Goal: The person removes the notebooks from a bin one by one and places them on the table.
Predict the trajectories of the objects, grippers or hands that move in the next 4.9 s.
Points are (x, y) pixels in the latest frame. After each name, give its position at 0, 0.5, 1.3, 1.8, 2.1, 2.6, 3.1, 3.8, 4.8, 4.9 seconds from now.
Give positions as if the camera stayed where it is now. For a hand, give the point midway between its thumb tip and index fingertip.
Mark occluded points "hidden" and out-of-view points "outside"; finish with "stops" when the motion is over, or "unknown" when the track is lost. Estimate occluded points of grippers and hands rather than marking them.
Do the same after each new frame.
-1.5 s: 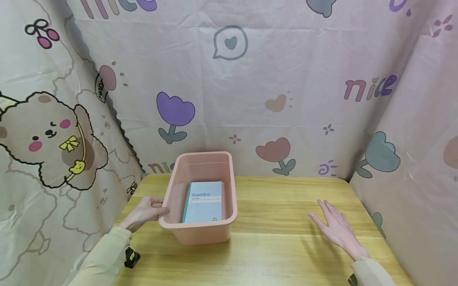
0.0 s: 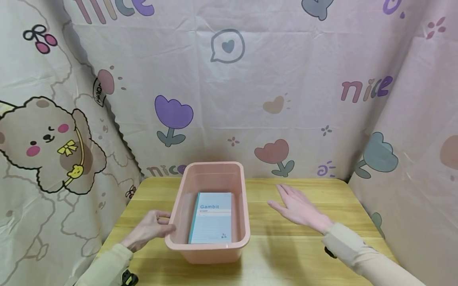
pink plastic bin: (210, 213) (214, 216) (215, 219) stops
left hand: (167, 227) (171, 230) (172, 233) stops
right hand: (270, 194) (230, 188) (196, 192) (197, 206) (200, 207) stops

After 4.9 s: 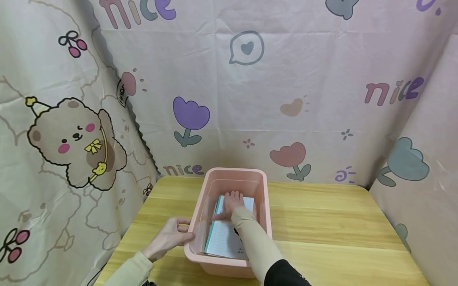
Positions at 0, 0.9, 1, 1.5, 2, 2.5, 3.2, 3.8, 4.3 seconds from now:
light blue notebook: (230, 225) (233, 210) (233, 206) (245, 180) (277, 181) (298, 195) (304, 216) (302, 219) (302, 221)
right hand: (215, 210) (214, 186) (214, 182) (222, 158) (253, 157) (274, 172) (281, 197) (279, 197) (279, 193)

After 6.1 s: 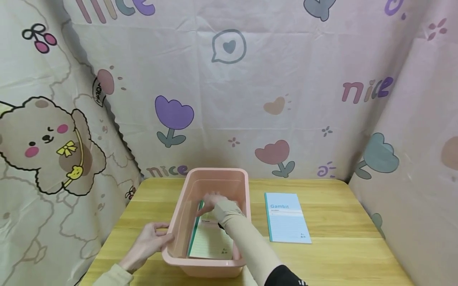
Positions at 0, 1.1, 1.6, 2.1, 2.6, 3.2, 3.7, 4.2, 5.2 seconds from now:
light green notebook: (212, 229) (212, 229) (212, 228) (212, 226) (212, 226) (213, 224) (215, 221) (221, 201) (302, 180)

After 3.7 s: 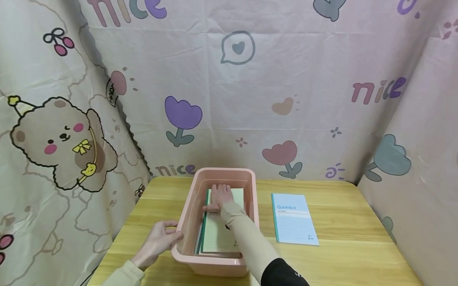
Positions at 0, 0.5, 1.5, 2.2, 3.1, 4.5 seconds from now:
light green notebook: (223, 219) (228, 200) (310, 181) (341, 213) (331, 219) (335, 220)
right hand: (203, 201) (206, 180) (281, 162) (314, 195) (308, 193) (264, 190)

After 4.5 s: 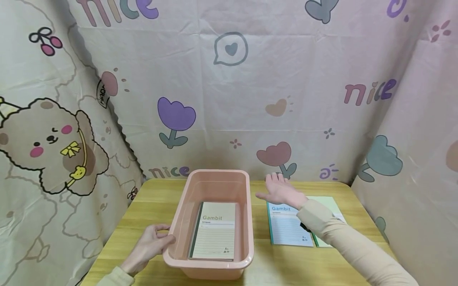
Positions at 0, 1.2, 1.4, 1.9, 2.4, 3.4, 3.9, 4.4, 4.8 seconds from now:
right hand: (258, 192) (204, 199) (202, 202) (202, 206) (202, 213) (201, 218) (200, 218) (199, 216) (197, 211)

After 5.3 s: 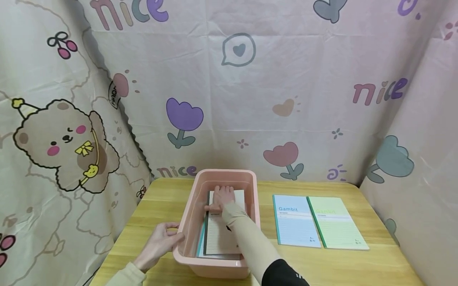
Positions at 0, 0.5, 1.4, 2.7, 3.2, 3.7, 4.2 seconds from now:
beige notebook with dark spine: (225, 222) (225, 209) (259, 181) (300, 231) (304, 244) (304, 249) (305, 251)
right hand: (206, 202) (204, 188) (236, 156) (278, 212) (277, 222) (279, 224) (277, 227)

